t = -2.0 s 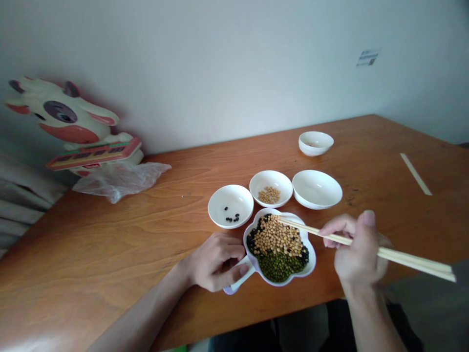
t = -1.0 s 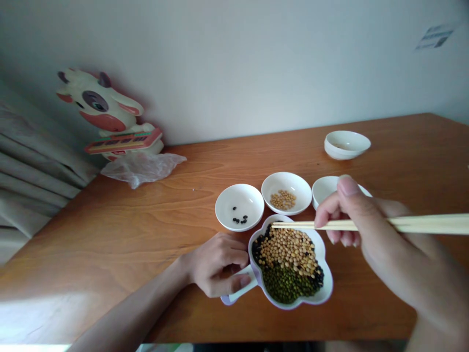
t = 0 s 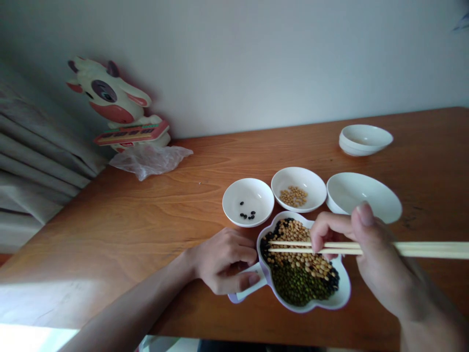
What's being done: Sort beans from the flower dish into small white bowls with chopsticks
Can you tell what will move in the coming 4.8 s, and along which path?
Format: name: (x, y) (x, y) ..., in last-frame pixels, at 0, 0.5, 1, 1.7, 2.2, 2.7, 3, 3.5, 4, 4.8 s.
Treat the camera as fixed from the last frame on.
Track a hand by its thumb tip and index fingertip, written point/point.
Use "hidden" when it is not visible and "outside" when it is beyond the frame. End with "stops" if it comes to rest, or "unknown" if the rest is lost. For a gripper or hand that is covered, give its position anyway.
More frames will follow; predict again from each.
pair of wooden chopsticks: (352, 248) (347, 244) (350, 245) (342, 241) (350, 238) (362, 240) (385, 250) (378, 250) (384, 248) (376, 241)
right hand: (356, 209)/(323, 260) (345, 204)/(319, 258) (375, 201)/(328, 256) (345, 202)/(320, 252) (416, 188)/(341, 246) (444, 196)/(343, 246) outside/(360, 256) (408, 219)/(344, 254) (397, 213)/(343, 251) (392, 204)/(332, 242)

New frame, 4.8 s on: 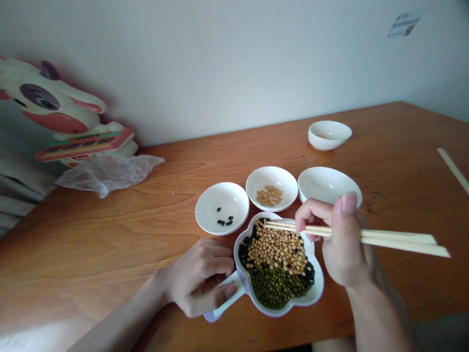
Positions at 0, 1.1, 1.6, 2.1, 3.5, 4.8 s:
pair of wooden chopsticks: (337, 234) hidden (366, 252) (352, 246) (338, 244) (340, 241)

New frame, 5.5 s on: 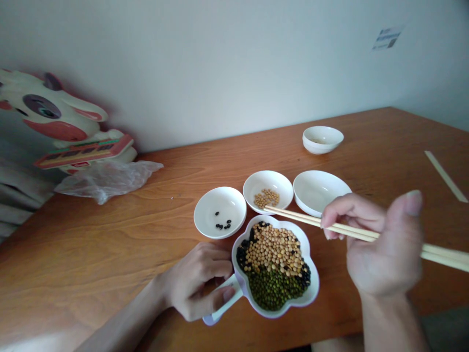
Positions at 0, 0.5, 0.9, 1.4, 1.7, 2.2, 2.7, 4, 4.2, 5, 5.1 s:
pair of wooden chopsticks: (353, 232) (354, 250) (338, 245) (341, 248) (342, 231) (342, 224) (338, 224) (349, 222) (350, 226) (324, 240) (323, 240)
right hand: (405, 189)/(322, 230) (384, 217)/(326, 255) (341, 217)/(309, 250) (335, 215)/(310, 249) (366, 196)/(315, 239) (358, 187)/(314, 233) (349, 187)/(310, 232) (424, 186)/(327, 216) (422, 187)/(331, 226) (349, 214)/(308, 247) (350, 214)/(308, 247)

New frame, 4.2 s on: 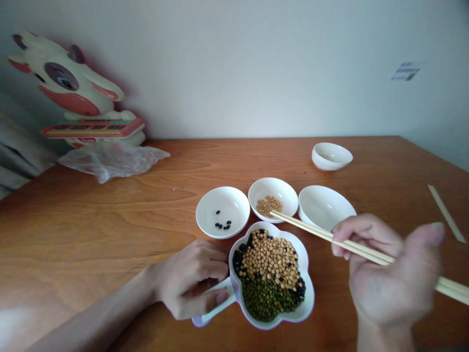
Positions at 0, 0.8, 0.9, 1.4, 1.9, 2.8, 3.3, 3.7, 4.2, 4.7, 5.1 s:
pair of wooden chopsticks: (358, 249) (327, 258) (326, 258) (326, 257) (328, 257) (332, 266) (327, 261) (326, 259) (337, 261) (327, 259) (332, 255)
right hand: (439, 224)/(337, 246) (359, 237)/(307, 262) (359, 237)/(307, 262) (356, 234)/(305, 262) (358, 228)/(308, 259) (411, 243)/(325, 272) (353, 236)/(307, 267) (348, 228)/(304, 264) (414, 234)/(327, 266) (341, 227)/(306, 264) (353, 222)/(312, 255)

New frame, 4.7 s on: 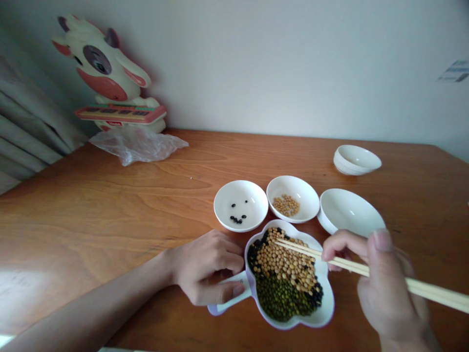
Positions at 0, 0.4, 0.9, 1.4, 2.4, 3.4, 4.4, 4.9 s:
pair of wooden chopsticks: (357, 268) (362, 264) (381, 246) (397, 283) (384, 273) (375, 279) (369, 276) (364, 274)
right hand: (380, 236)/(328, 270) (393, 231)/(335, 261) outside/(373, 241) outside/(379, 285) (423, 238)/(357, 272) (437, 252)/(346, 282) (407, 249)/(338, 282) (380, 241)/(335, 280)

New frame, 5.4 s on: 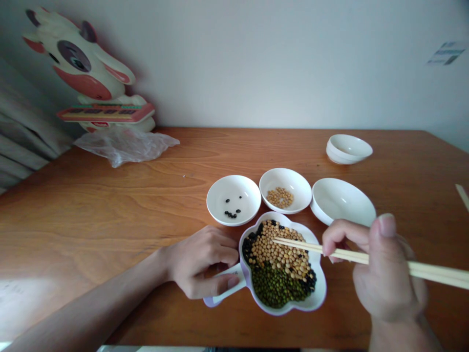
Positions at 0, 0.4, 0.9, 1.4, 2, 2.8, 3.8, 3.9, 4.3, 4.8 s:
pair of wooden chopsticks: (356, 257) (353, 258) (354, 257) (360, 251) (378, 278) (384, 284) (375, 282) (380, 285) (381, 291) (404, 267)
left hand: (231, 284)/(218, 277) (232, 285)/(218, 277) (231, 284)/(219, 278) (232, 283)/(217, 278) (231, 285)/(218, 274) (222, 267)/(223, 267) (232, 281)/(224, 269) (232, 281)/(225, 269) (232, 284)/(227, 272) (232, 287)/(228, 275)
right hand: (381, 219)/(329, 261) (366, 224)/(324, 263) (370, 219)/(325, 262) (392, 215)/(338, 251) (404, 265)/(359, 274) (394, 260)/(368, 261) (373, 258)/(358, 263) (378, 259)/(368, 277) (381, 264)/(367, 284) (408, 238)/(366, 261)

